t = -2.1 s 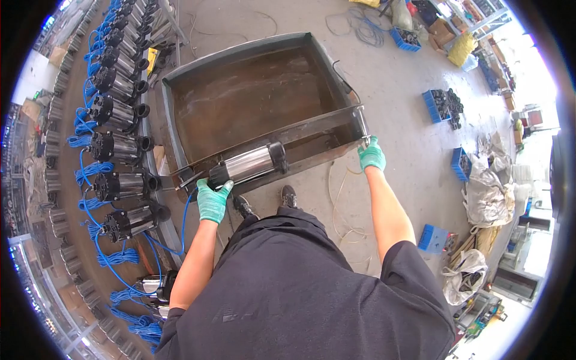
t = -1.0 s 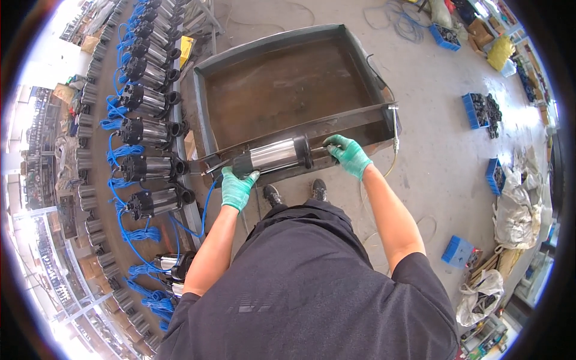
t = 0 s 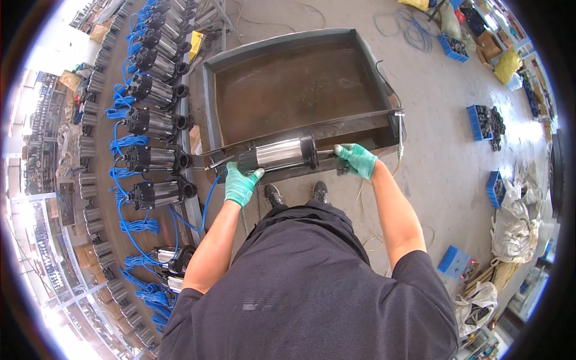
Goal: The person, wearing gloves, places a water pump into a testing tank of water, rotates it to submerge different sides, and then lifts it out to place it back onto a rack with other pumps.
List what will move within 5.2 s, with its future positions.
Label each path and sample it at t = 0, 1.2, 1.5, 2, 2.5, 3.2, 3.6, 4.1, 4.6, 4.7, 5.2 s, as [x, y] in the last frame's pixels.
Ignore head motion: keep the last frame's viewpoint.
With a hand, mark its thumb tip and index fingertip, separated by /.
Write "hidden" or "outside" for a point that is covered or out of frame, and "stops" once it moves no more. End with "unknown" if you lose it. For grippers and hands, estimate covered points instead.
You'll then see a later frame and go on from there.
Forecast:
right hand: [335, 144]/[332, 156] [328, 150]/[329, 146] [327, 151]/[329, 152] [329, 151]/[325, 147] [329, 150]/[326, 147] [330, 139]/[326, 148] [330, 144]/[334, 153] [336, 152]/[331, 143] [336, 159]/[330, 143] [339, 159]/[330, 144] [332, 144]/[327, 149]

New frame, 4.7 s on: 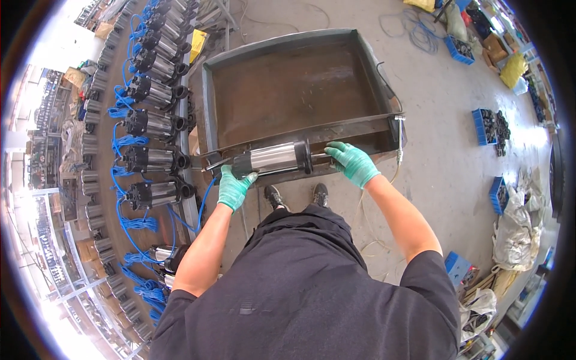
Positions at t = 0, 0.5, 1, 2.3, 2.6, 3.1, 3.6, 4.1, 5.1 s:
steel and black pump with blue cable: [273, 158] [273, 159] [271, 158] [274, 159] [274, 158] [274, 159] [281, 156] [282, 157] [288, 157]
metal T-handle air fitting: [216, 165] [216, 165] [216, 165] [216, 165] [216, 165] [216, 165] [216, 165] [220, 164] [227, 170]
metal air chuck with hose: [400, 133] [400, 133] [400, 133] [350, 171] [349, 171] [391, 148] [405, 138] [398, 133] [398, 133]
left hand: [256, 174]/[240, 164] [256, 174]/[240, 164] [255, 174]/[239, 166] [256, 175]/[238, 167] [256, 176]/[237, 168] [257, 176]/[239, 167] [262, 174]/[240, 166] [215, 171]/[214, 161] [216, 167]/[219, 167]
right hand: [336, 164]/[327, 148] [329, 148]/[324, 153] [352, 137]/[355, 137] [346, 147]/[340, 149] [345, 146]/[340, 149] [385, 131]/[385, 128] [400, 119]/[407, 117] [304, 133]/[309, 131] [312, 133]/[314, 132]

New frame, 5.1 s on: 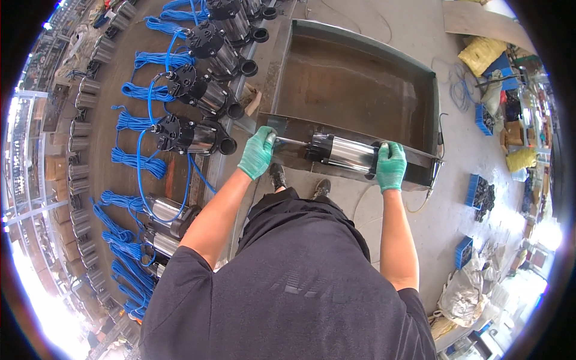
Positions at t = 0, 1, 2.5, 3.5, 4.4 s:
left hand: [274, 133]/[274, 133] [280, 138]/[280, 138] [280, 144]/[280, 135] [280, 134]/[284, 131] [276, 147]/[270, 139]

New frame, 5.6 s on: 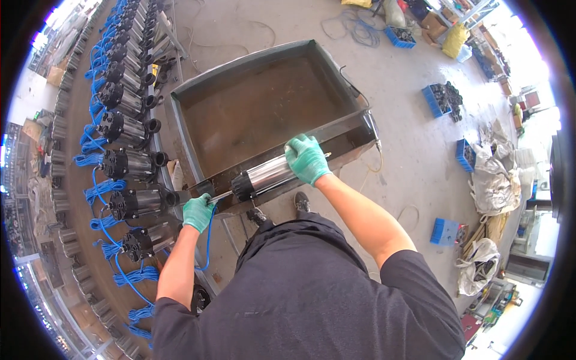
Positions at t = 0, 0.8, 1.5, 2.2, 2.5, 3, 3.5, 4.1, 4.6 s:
steel and black pump with blue cable: [269, 175] [268, 174] [268, 174] [268, 174] [275, 174] [278, 173] [280, 175] stops
metal air chuck with hose: [373, 126] [373, 126] [363, 126] [217, 216] [212, 225] [208, 223] stops
left hand: [215, 201]/[208, 199] [206, 196]/[209, 196] [208, 211]/[201, 203] [182, 203]/[193, 207] [191, 197]/[199, 203] [197, 195]/[207, 202] stops
right hand: [289, 147]/[290, 147] [286, 148]/[287, 146] [361, 131]/[358, 136] [280, 182]/[275, 172] [288, 149]/[285, 145] stops

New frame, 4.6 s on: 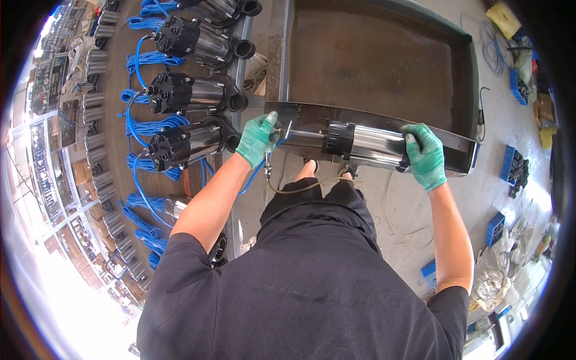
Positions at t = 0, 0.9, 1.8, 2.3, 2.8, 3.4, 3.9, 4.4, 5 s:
steel and black pump with blue cable: [374, 146] [373, 143] [360, 127] [368, 130] [410, 130] [391, 83] [371, 79] [372, 78] [371, 74]
metal T-handle air fitting: [431, 167] [431, 167] [431, 167] hidden hidden hidden hidden [413, 89] [414, 85]
metal T-handle air fitting: [303, 133] [303, 133] [303, 133] [303, 133] [331, 114] [334, 80] [325, 78] [324, 74] [326, 70]
metal air chuck with hose: [269, 149] [272, 152] [473, 156] stops
left hand: [275, 112]/[279, 126] [257, 115]/[264, 120] [263, 149]/[248, 136] [285, 162]/[278, 147] [318, 137]/[330, 124] [322, 83]/[315, 84] [317, 79]/[310, 87] [313, 79]/[304, 85] [304, 78]/[294, 86]
right hand: [410, 135]/[406, 129] [416, 143]/[416, 132] [462, 171]/[464, 172] [423, 149]/[429, 133] [455, 133]/[450, 132] [414, 78]/[415, 74] [398, 76]/[400, 65] [444, 107]/[447, 107] [449, 104]/[450, 113]

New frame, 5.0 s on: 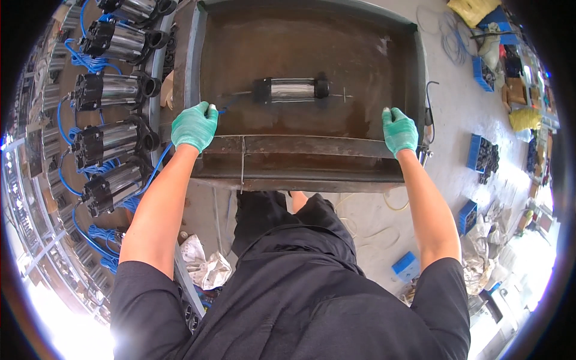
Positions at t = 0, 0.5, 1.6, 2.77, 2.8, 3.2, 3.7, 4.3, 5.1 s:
steel and black pump with blue cable: [291, 89] [291, 89] [291, 89] [291, 89] [291, 89] [291, 89] [291, 86] [292, 85] [310, 86]
left hand: [213, 105]/[206, 114] [212, 106]/[206, 114] [211, 106]/[204, 113] [212, 106]/[205, 114] [212, 106]/[205, 114] [211, 106]/[204, 114] [211, 106]/[205, 112] [215, 109]/[211, 100] [318, 82]/[312, 80]

